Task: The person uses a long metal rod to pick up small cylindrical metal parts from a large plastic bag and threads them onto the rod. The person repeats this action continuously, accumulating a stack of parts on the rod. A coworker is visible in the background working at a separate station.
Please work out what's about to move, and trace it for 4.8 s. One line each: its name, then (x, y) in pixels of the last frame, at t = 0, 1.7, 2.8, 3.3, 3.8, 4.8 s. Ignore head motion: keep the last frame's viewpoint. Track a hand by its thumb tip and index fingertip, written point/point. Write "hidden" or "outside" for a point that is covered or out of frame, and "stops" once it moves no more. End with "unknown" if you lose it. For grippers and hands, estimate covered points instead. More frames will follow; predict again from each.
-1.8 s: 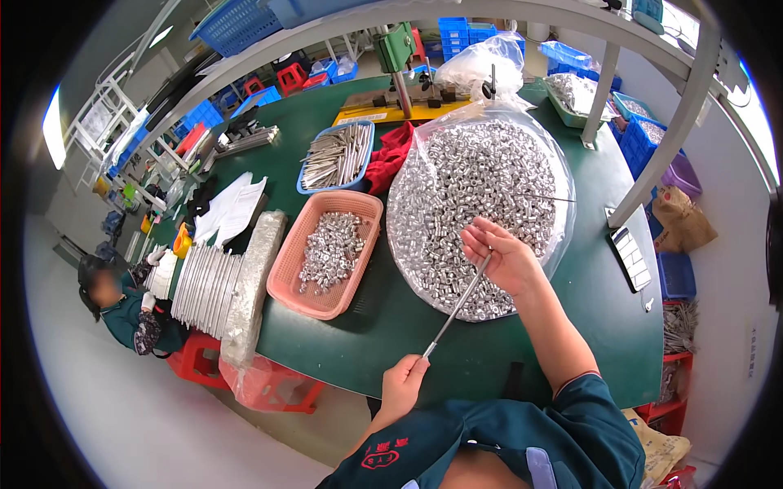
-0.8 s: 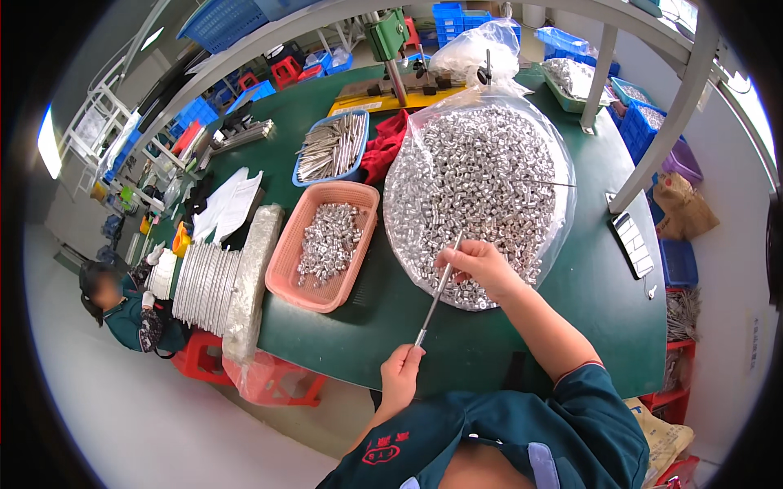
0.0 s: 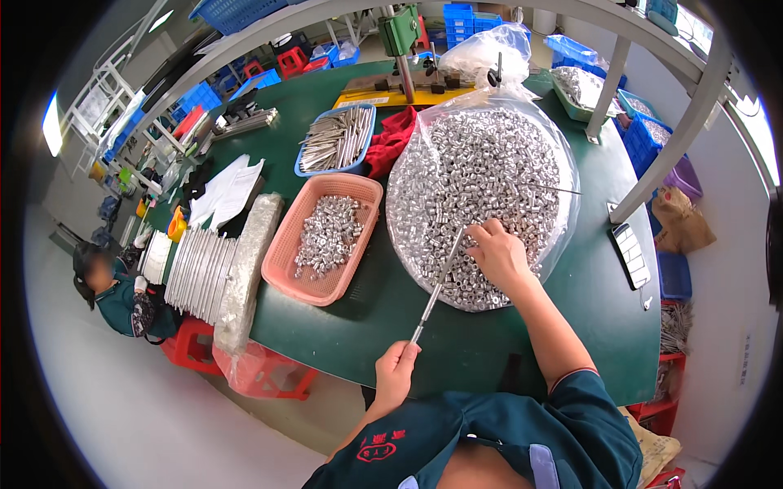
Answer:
right hand: (472, 251)/(473, 234) (481, 231)/(472, 235) (485, 221)/(481, 235) (447, 261)/(450, 271) (494, 220)/(489, 229) (490, 228)/(479, 218)

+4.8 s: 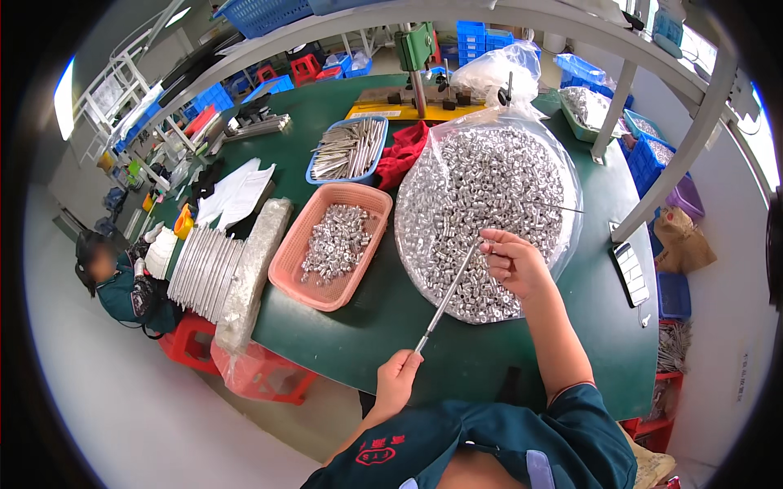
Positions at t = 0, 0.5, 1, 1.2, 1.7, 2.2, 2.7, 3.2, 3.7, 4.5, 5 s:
right hand: (495, 244)/(484, 234) (493, 246)/(479, 238) (492, 243)/(477, 241) (495, 236)/(475, 237) (488, 240)/(472, 236) (475, 252)/(467, 242) (498, 243)/(491, 222) (486, 247)/(481, 232) (477, 250)/(475, 234) (486, 260)/(489, 235) (481, 253)/(480, 241)

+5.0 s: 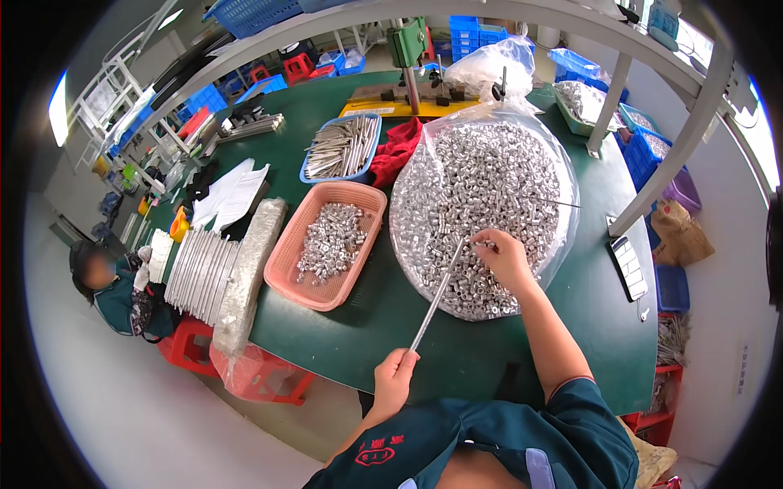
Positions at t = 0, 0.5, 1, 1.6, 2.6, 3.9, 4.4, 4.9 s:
right hand: (479, 249)/(477, 237) (506, 222)/(495, 224) (490, 229)/(480, 229) (485, 232)/(476, 235) (486, 234)/(473, 242) (453, 263)/(443, 266) (487, 234)/(480, 247) (488, 232)/(482, 243)

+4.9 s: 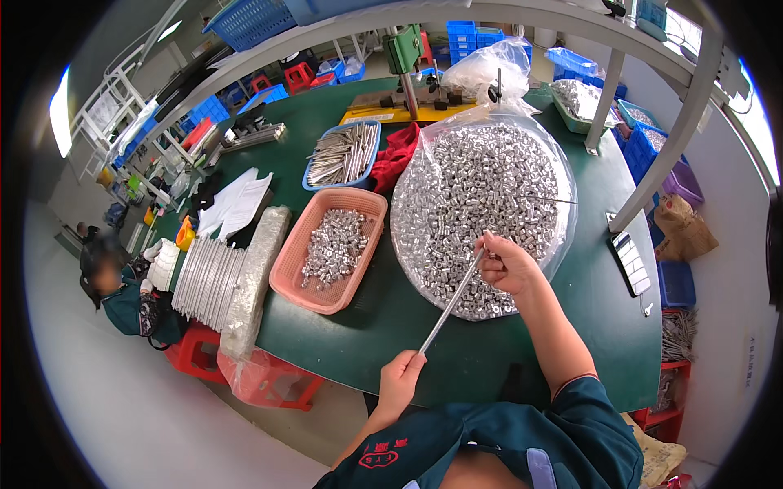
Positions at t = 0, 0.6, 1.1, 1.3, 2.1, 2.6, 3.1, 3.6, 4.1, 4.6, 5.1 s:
long thin metal rod: (451, 302) (447, 305) (432, 302) (434, 297) (437, 305) (445, 302) (449, 305) (447, 305) (444, 298) (427, 289) (319, 290)
left hand: (420, 357)/(423, 360) (419, 357)/(421, 361) (411, 356)/(416, 360) (411, 354)/(416, 360) (414, 357)/(418, 360) (415, 358)/(420, 362) (417, 358)/(421, 362) (418, 358)/(420, 361) (421, 351)/(423, 354) (405, 346)/(414, 353) (306, 337)/(340, 339)
right hand: (487, 233)/(481, 244) (475, 238)/(482, 248) (462, 244)/(458, 258) (487, 231)/(473, 237) (464, 250)/(462, 260) (490, 239)/(477, 226) (485, 234)/(467, 236) (480, 237)/(463, 238) (475, 243)/(462, 243) (476, 249)/(476, 240) (344, 351)/(331, 345)

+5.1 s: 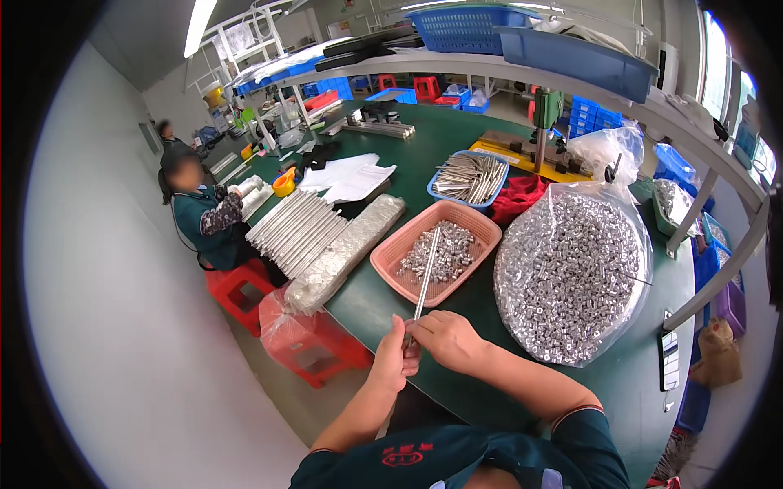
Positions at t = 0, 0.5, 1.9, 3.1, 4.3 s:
long thin metal rod: (425, 281) (419, 335) (561, 348) (547, 335) (507, 323)
left hand: (392, 317)/(420, 331) (386, 379)/(407, 384) outside (484, 370)/(489, 367) (466, 368)/(466, 380)
right hand: (423, 341)/(415, 332) (447, 262)/(438, 251) (555, 346)/(545, 356) (525, 347)/(520, 352) (542, 337)/(552, 319)

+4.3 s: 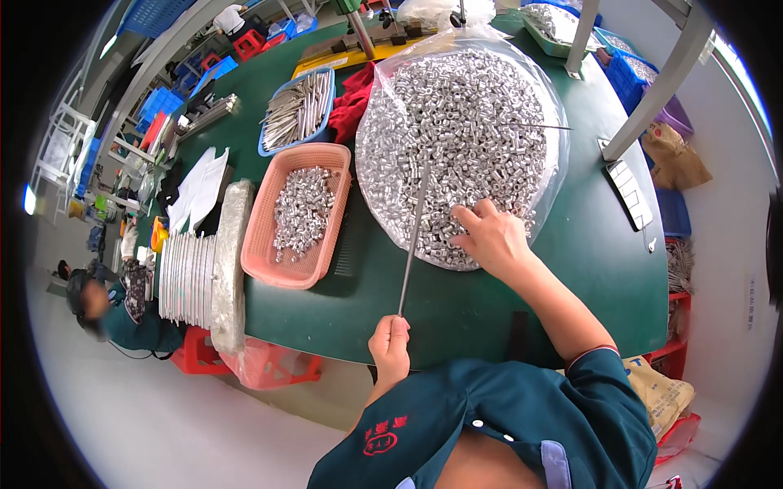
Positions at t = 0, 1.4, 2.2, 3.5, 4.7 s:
long thin metal rod: (412, 244) (431, 241) stops
right hand: (461, 238)/(461, 214) (476, 159)/(468, 162) (468, 159)/(461, 161) (457, 162)/(461, 169) (457, 166)/(446, 169)

